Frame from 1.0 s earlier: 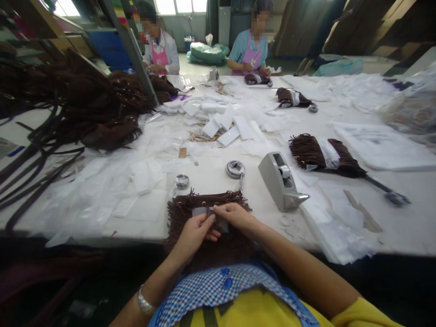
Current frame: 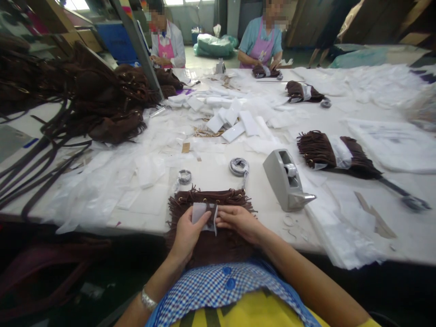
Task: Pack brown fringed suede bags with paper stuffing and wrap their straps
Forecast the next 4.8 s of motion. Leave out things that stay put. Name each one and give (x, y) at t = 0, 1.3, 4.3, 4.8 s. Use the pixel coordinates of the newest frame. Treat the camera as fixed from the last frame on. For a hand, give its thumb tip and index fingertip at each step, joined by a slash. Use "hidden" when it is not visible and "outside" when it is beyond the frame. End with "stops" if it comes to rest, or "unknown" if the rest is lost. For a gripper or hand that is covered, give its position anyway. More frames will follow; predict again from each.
brown fringed suede bag: (211, 225) (209, 224) (204, 215) (206, 224)
right hand: (219, 210)/(213, 213) (212, 212)/(213, 216) (310, 208)/(307, 213) (218, 213)/(217, 218)

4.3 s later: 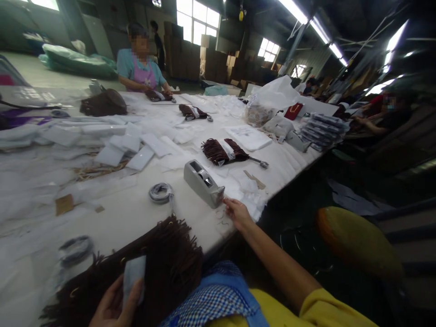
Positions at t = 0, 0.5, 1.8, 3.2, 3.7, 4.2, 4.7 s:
brown fringed suede bag: (129, 282) (132, 294) (136, 292) (133, 302) (127, 303) stops
small white wrapping sheet: (134, 278) (130, 284) (128, 285) stops
left hand: (137, 278)/(130, 271) (139, 281)/(132, 269) (135, 283)/(125, 274) (138, 296)/(126, 275) (138, 300)/(128, 274) (136, 301)/(128, 273) (136, 296)/(128, 271)
right hand: (223, 199)/(225, 202) (141, 267)/(145, 273) (188, 214)/(184, 207) (210, 209)/(212, 209) (131, 298)/(142, 302) (140, 290)/(155, 271) (128, 296)/(136, 258)

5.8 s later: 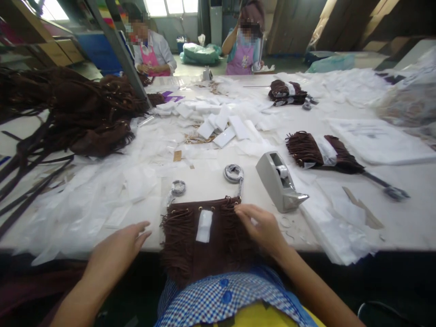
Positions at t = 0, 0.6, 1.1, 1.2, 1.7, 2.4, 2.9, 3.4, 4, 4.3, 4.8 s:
brown fringed suede bag: (208, 241) (209, 228) (207, 221) (207, 221) (204, 225) (203, 225) (202, 229) (197, 226) (195, 219) (197, 216) (197, 221)
small white wrapping sheet: (204, 226) (204, 226) (204, 226) (204, 226) (204, 226) (197, 203) (196, 205) (192, 202) (192, 195) stops
large coiled wrapped strap: (234, 173) (220, 180) (217, 208) hidden hidden hidden hidden hidden hidden hidden hidden
left hand: (154, 229)/(154, 223) (209, 218)/(212, 217) (205, 210)/(208, 209) (203, 204)/(204, 204) (193, 207)/(197, 198) (195, 228)/(199, 218) (189, 253)/(186, 234) (163, 258)/(153, 243) (165, 238)/(159, 230) (165, 245)/(163, 238) (197, 237)/(198, 221)
right hand: (239, 212)/(234, 209) (225, 176)/(221, 168) (211, 204)/(207, 207) (209, 195)/(206, 202) (214, 203)/(211, 191) (221, 212)/(213, 197) (240, 235)/(239, 220) (235, 242)/(234, 221) (232, 227)/(232, 219) (235, 224)/(234, 218) (235, 225)/(232, 221)

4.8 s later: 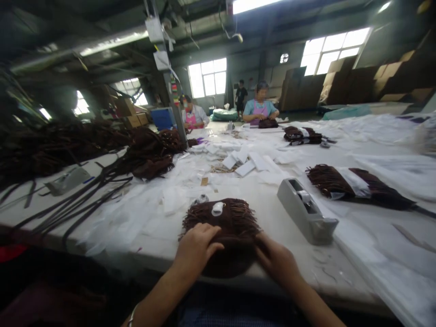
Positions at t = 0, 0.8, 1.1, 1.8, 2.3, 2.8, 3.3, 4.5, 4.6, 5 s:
left hand: (220, 245)/(221, 230) (219, 270)/(229, 262) (214, 279)/(230, 262) (214, 280)/(230, 261) (164, 273)/(174, 266) (164, 251)/(167, 255) (173, 257)/(178, 260) (169, 229)/(171, 224) (188, 232)/(192, 225) (159, 235)/(159, 240)
right hand: (258, 246)/(255, 242) (262, 266)/(253, 251) (274, 246)/(264, 237) (254, 244)/(245, 234) (221, 273)/(211, 249) stops

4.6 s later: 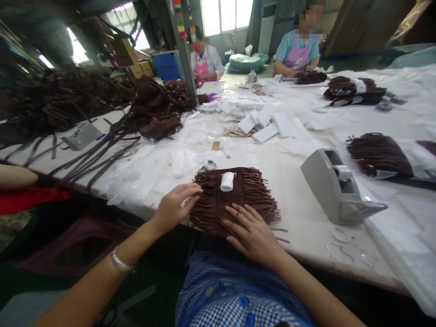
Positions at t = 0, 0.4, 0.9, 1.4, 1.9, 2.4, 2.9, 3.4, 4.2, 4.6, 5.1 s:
left hand: (196, 199)/(202, 192) (169, 197)/(170, 202) (191, 191)/(196, 194) (203, 190)/(216, 187) (194, 195)/(206, 190) (219, 228)/(223, 217) (179, 210)/(180, 207) (212, 227)/(218, 212) (241, 237)/(244, 216) stops

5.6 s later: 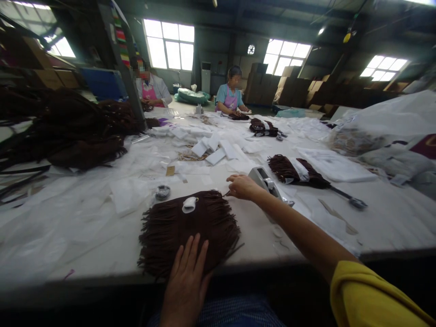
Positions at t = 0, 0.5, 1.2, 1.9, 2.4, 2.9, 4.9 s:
left hand: (204, 267)/(208, 242) (206, 268)/(208, 242) (208, 267)/(208, 241) (208, 268)/(209, 243) (205, 268)/(208, 243) (208, 269)/(208, 242) (200, 258)/(208, 239)
right hand: (229, 193)/(231, 192) (230, 202)/(228, 202) (236, 242)/(226, 236) (245, 227)/(243, 227) (244, 230)/(245, 224) (239, 257)/(237, 253) (261, 160)/(259, 160)

